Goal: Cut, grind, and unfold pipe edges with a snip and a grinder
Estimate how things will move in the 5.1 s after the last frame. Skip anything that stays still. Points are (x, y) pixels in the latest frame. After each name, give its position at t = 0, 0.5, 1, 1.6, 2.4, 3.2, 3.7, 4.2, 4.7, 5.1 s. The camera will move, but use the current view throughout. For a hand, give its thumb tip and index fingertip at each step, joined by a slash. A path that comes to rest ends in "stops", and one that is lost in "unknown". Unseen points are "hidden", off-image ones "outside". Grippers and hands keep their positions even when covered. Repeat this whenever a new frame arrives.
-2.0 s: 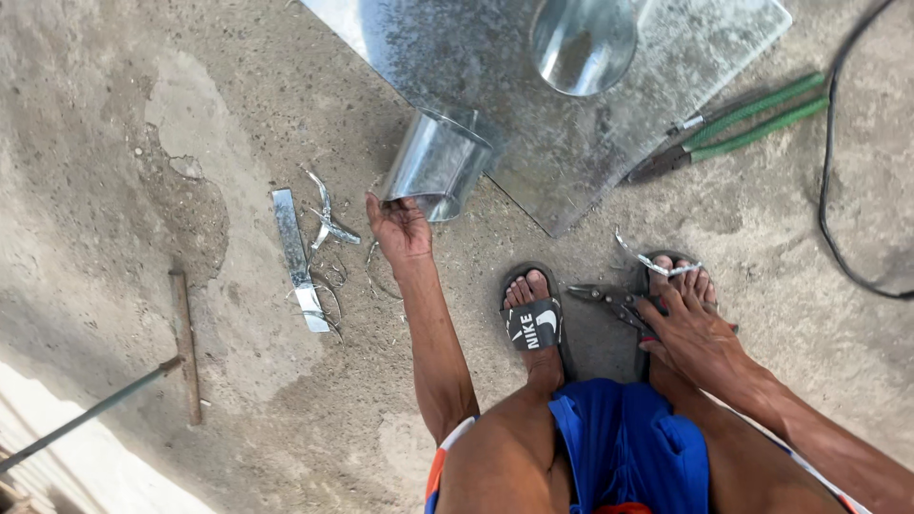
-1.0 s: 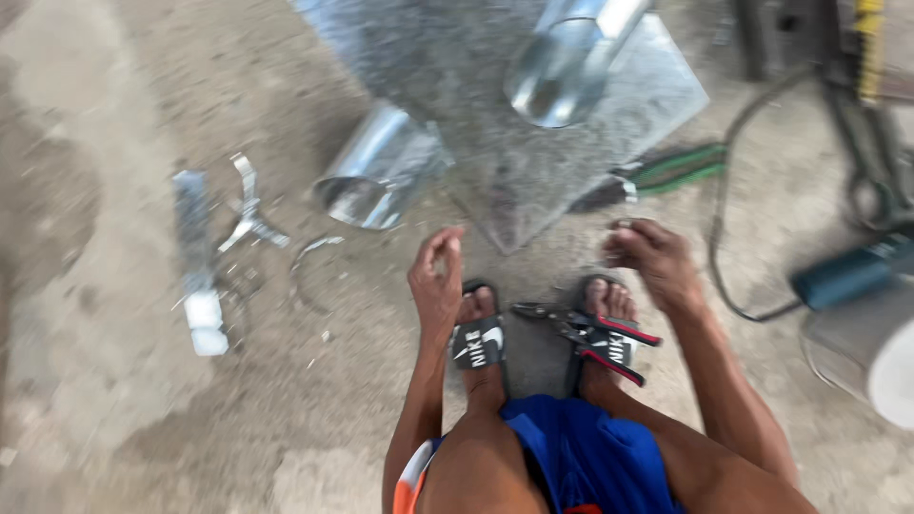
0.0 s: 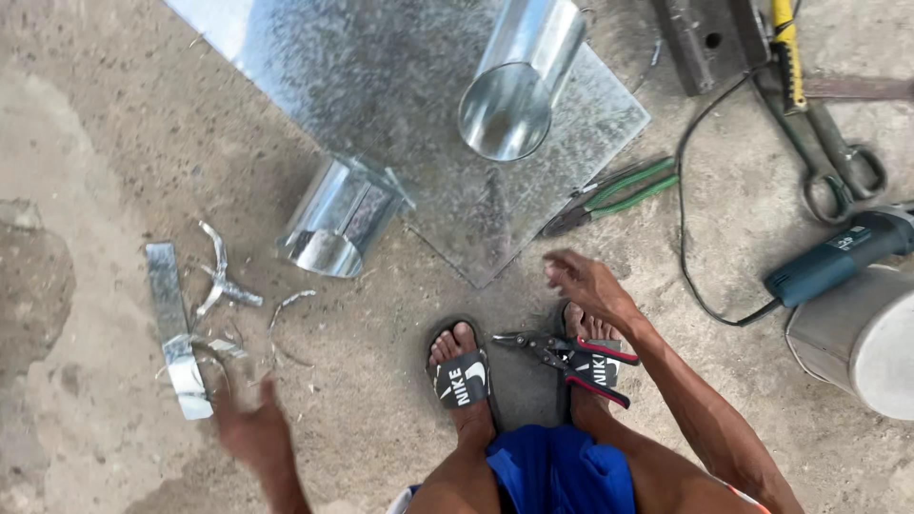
angle-cut galvanized pipe section: (520, 77) (527, 72) (522, 226) (496, 191) (471, 221) (479, 216) (494, 219) (502, 228) (492, 208) (499, 210)
green-handled pliers: (607, 198) (607, 198) (607, 198) (604, 198) (598, 302) (579, 285) (585, 285) (593, 300) (573, 278) (584, 281)
curved metal offcut strip: (208, 344) (218, 313) stops
left hand: (268, 377)/(222, 376) (423, 302)/(422, 285) (494, 236)/(456, 191) (446, 203)/(434, 225) (468, 257)/(463, 259) (482, 248)/(478, 257) (495, 264)/(481, 262) (515, 271)/(494, 268) (489, 247)/(471, 249) (504, 240)/(489, 242)
right hand: (547, 272)/(543, 259) (541, 123)/(572, 83) (554, 264)/(549, 219) (621, 214)/(602, 190) (601, 337)/(599, 320) (582, 312)/(582, 277) (596, 310)/(592, 278) (598, 327)/(602, 321) (579, 298)/(577, 288) (588, 309)/(586, 287)

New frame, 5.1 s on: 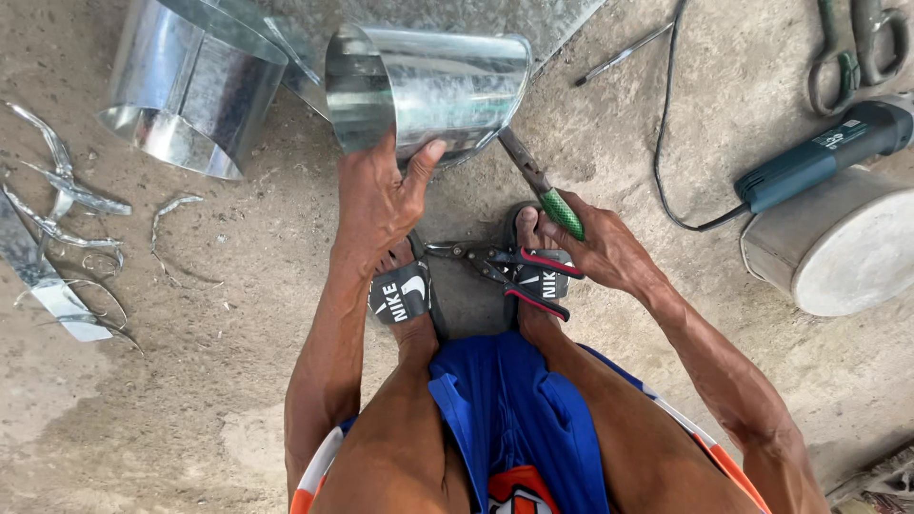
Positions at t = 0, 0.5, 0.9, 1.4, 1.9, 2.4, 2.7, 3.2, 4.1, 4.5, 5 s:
angle-cut galvanized pipe section: (426, 93) (429, 96) (430, 94) (427, 62) (428, 61) (424, 47) (424, 49) (425, 47) (428, 42) (431, 43) (433, 27)
green-handled pliers: (544, 187) (544, 190) (545, 189) (545, 160) (538, 170) (535, 157) (535, 161) (531, 165) (525, 166) (525, 162) (523, 150)
left hand: (438, 139)/(419, 139) (451, 145)/(426, 144) (451, 147)/(426, 141) (451, 114)/(423, 96) (449, 108)/(421, 95) (440, 81)/(414, 69) (443, 78)/(418, 81) (447, 81)/(424, 63) (454, 68)/(423, 22) (451, 75)/(407, 29) (460, 27)/outside
right hand: (546, 226)/(546, 197) (540, 232)/(542, 207) (546, 228)/(551, 226) (542, 195)/(546, 176) (536, 207)/(549, 209) (534, 194)/(536, 166) (536, 201)/(540, 177) (530, 201)/(538, 193) (526, 208)/(527, 189) (522, 194)/(536, 197) (523, 189)/(520, 163)

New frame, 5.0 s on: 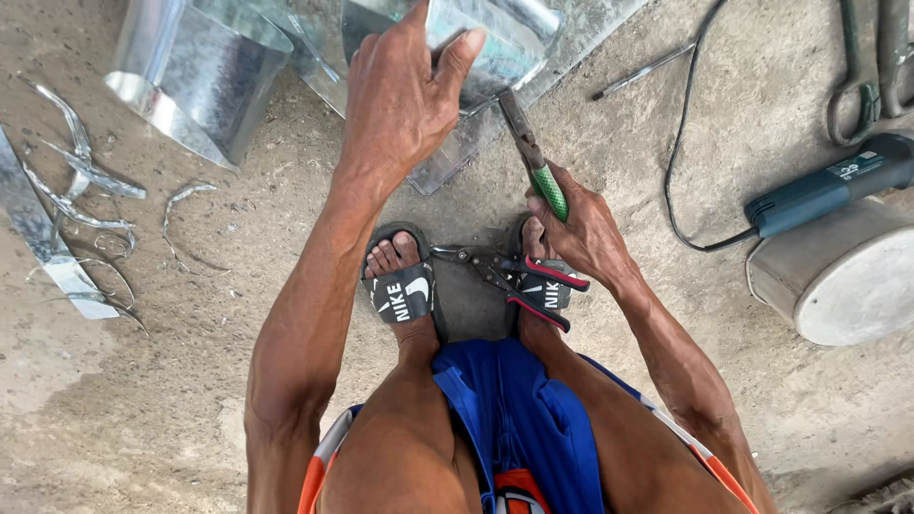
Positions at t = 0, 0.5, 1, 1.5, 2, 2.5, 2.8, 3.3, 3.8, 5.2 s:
angle-cut galvanized pipe section: (454, 39) (450, 46) (457, 37) (460, 27) (467, 28) (488, 14) (473, 32) (477, 29) (501, 20) (463, 80)
green-handled pliers: (536, 161) (532, 171) (534, 166) (535, 158) (538, 165) (549, 143) (543, 163) (559, 171) (576, 187) (552, 199)
left hand: (482, 41)/outside (483, 51)/outside (493, 40)/outside (511, 15)/outside (516, 5)/outside (529, 6)/outside (495, 37)/(436, 36) (521, 39)/(468, 19) (558, 48)/(512, 49) (533, 25)/(494, 11)
right hand: (533, 199)/(531, 173) (533, 214)/(535, 194) (530, 198)/(540, 194) (531, 197)/(530, 173) (537, 204)/(536, 195) (545, 175)/(544, 156) (531, 206)/(527, 200) (552, 218)/(546, 207) (563, 224)/(569, 233) (545, 237)/(548, 230)

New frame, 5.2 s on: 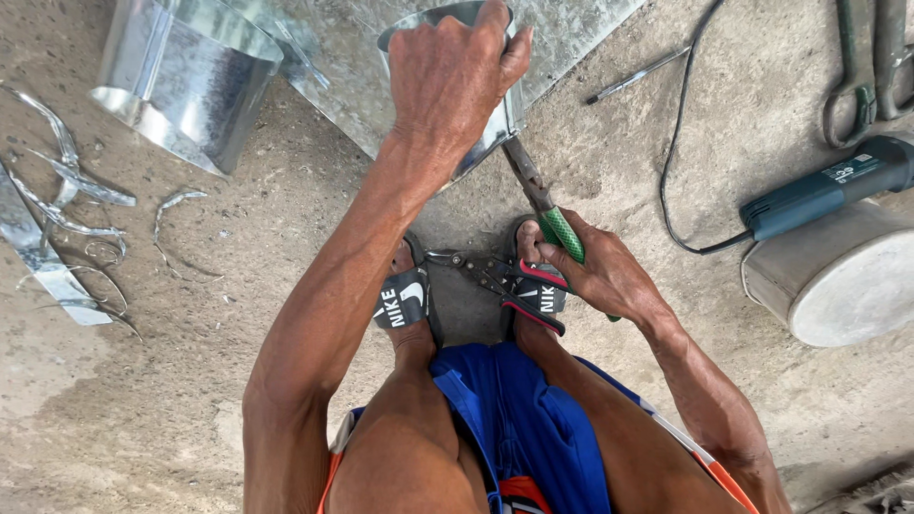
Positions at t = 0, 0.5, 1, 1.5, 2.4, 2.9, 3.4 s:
angle-cut galvanized pipe section: (457, 89) (460, 86) (451, 87) (453, 92) (473, 101) (478, 99) (482, 96)
green-handled pliers: (547, 207) (560, 214) (540, 204) (551, 211) (550, 196) (559, 202) (553, 187)
left hand: (527, 33)/(488, 19) (544, 46)/(504, 49) (517, 37)/(485, 31) (536, 48)/(499, 25) (548, 39)/(502, 15) unknown
right hand: (541, 246)/(543, 237) (555, 252)/(561, 258) (533, 230)/(543, 229) (546, 253)/(548, 227) (550, 224)/(556, 212) (555, 242)/(565, 231) (549, 205)/(554, 188)

